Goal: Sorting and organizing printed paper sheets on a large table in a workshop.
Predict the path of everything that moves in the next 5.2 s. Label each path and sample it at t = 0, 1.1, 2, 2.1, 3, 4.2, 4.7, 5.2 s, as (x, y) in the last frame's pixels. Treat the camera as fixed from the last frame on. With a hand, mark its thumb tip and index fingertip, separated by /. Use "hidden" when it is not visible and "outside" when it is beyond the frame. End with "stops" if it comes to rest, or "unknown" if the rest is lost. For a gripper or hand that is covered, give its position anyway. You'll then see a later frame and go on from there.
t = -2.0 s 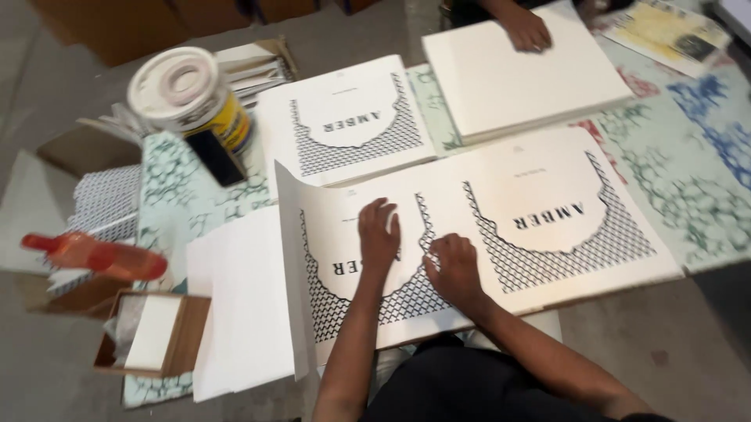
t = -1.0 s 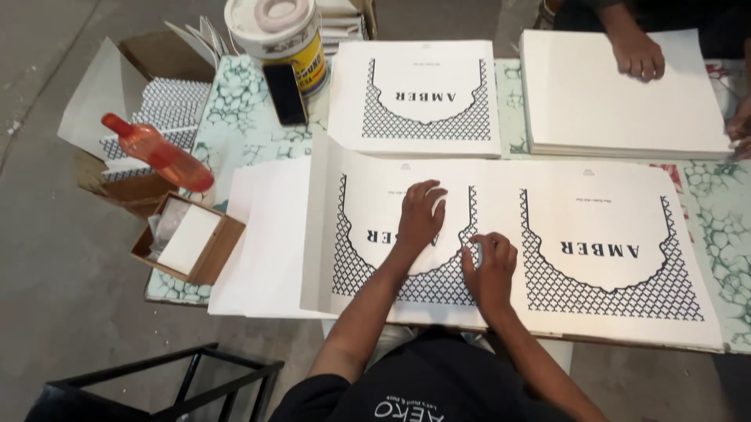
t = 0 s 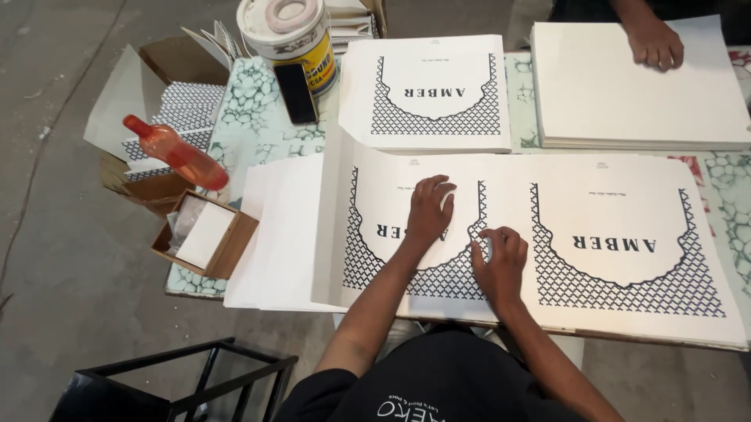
left hand: (451, 197)/(453, 187) (451, 193)/(453, 183) (450, 195)/(452, 185) (451, 195)/(453, 185) (453, 197)/(455, 188) (449, 195)/(451, 185) (448, 198)/(450, 188) (444, 188)/(440, 170)
right hand: (473, 245)/(482, 234) (477, 241)/(482, 230) (477, 243)/(482, 231) (477, 242)/(483, 232) (479, 244)/(485, 233) (474, 242)/(479, 233) (474, 245)/(480, 234) (470, 237)/(473, 216)

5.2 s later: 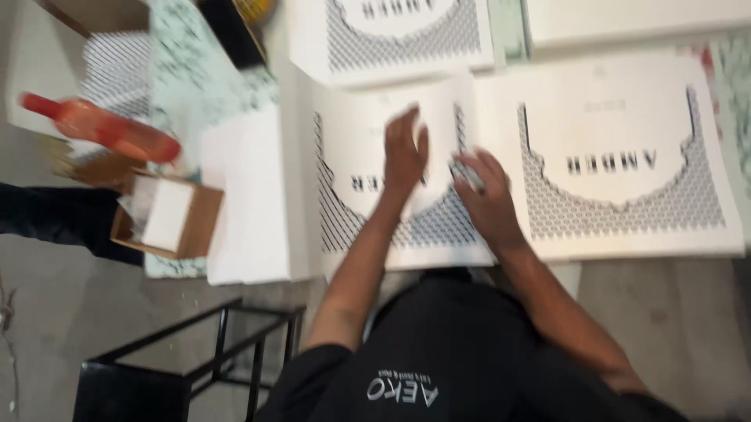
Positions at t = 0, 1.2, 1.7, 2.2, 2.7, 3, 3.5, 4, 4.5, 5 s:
white AMBER printed sheet: (634, 14) (634, 14) (634, 14) (634, 14) (634, 14) (634, 14) (634, 14) (634, 14) (634, 14) (581, 84)
left hand: (424, 130)/(417, 109) (429, 135)/(422, 117) (430, 138)/(427, 121) (430, 136)/(429, 121) (431, 140)/(430, 125) (431, 141)/(429, 126) (428, 138)/(426, 123) (430, 140)/(427, 125) (430, 141)/(427, 126) (430, 147)/(428, 132)
right hand: (458, 185)/(459, 161) (432, 120)/(451, 85) (441, 219)/(458, 182) (442, 217)/(457, 181) (445, 220)/(459, 184) (446, 220)/(459, 185) (442, 220)/(455, 186) (442, 220)/(456, 186) (476, 190)/(497, 161) (667, 132)/(706, 110)

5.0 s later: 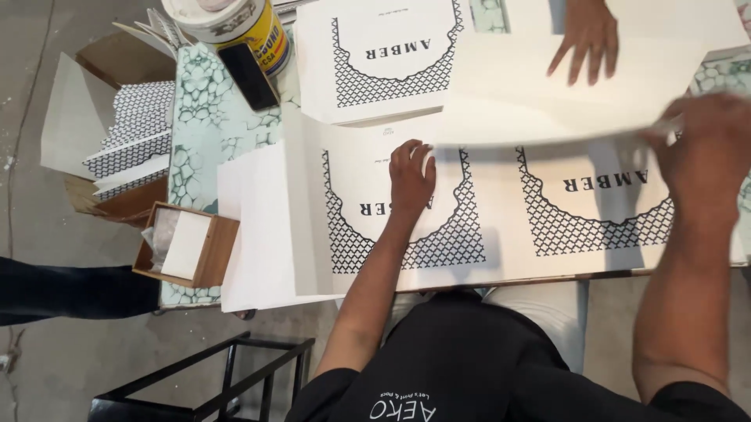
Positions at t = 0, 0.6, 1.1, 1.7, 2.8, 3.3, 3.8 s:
white AMBER printed sheet: (394, 206) (394, 206) (381, 197) (374, 192) hidden hidden (383, 186)
white AMBER printed sheet: (563, 88) (676, 97) (554, 146) (537, 144) (545, 148) (559, 157) (564, 160)
left hand: (432, 159)/(430, 146) (437, 140)/(419, 138) (425, 142)/(432, 117) (450, 137)/(433, 111) unknown
right hand: (660, 133)/(695, 109) (662, 202)/(695, 178) (547, 238)/(550, 227) (536, 238)/(541, 226) (547, 237)/(542, 248) (543, 235)/(540, 246) (548, 240)/(548, 260)

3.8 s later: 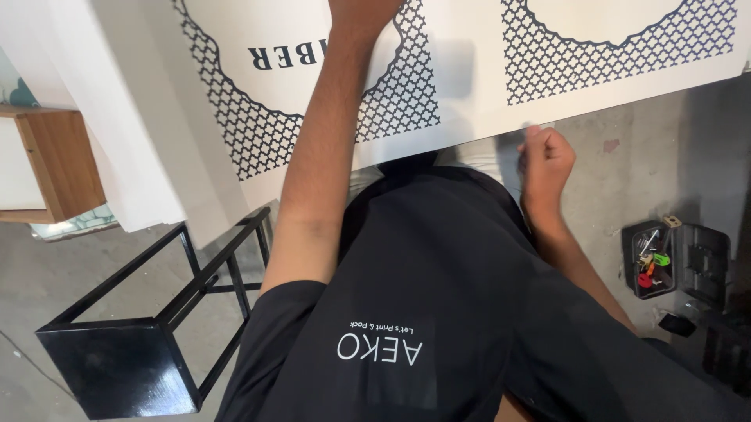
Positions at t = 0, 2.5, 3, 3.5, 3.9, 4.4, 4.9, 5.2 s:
white AMBER printed sheet: (312, 53) (305, 61) (302, 39) (292, 34) (338, 51) stops
white AMBER printed sheet: (604, 12) outside outside outside (632, 8) stops
right hand: (529, 129)/(524, 153) (445, 149)/(438, 127) (450, 137)/(444, 101) (428, 136)/(443, 44) (407, 48)/outside (398, 49)/outside (405, 47)/outside (404, 41)/outside

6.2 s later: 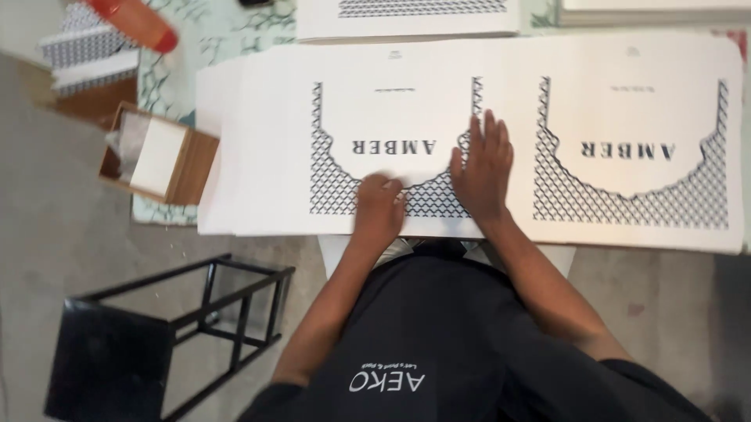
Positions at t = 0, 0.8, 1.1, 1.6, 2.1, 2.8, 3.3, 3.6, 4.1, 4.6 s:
left hand: (402, 197)/(401, 185) (468, 121)/(472, 116) (468, 121)/(472, 115) (467, 119)/(473, 114) (468, 119)/(474, 114) (471, 120)/(478, 116) (471, 120)/(477, 116) (470, 121)/(476, 116) (467, 123)/(473, 116) (465, 117)/(470, 111)
right hand: (456, 152)/(476, 117) (461, 156)/(478, 124) (465, 157)/(474, 136) (475, 158)/(467, 145) (468, 159)/(467, 145) (471, 162)/(470, 147) (472, 162)/(470, 148) (472, 162)/(471, 147) (473, 160)/(470, 146) (465, 155)/(464, 144)

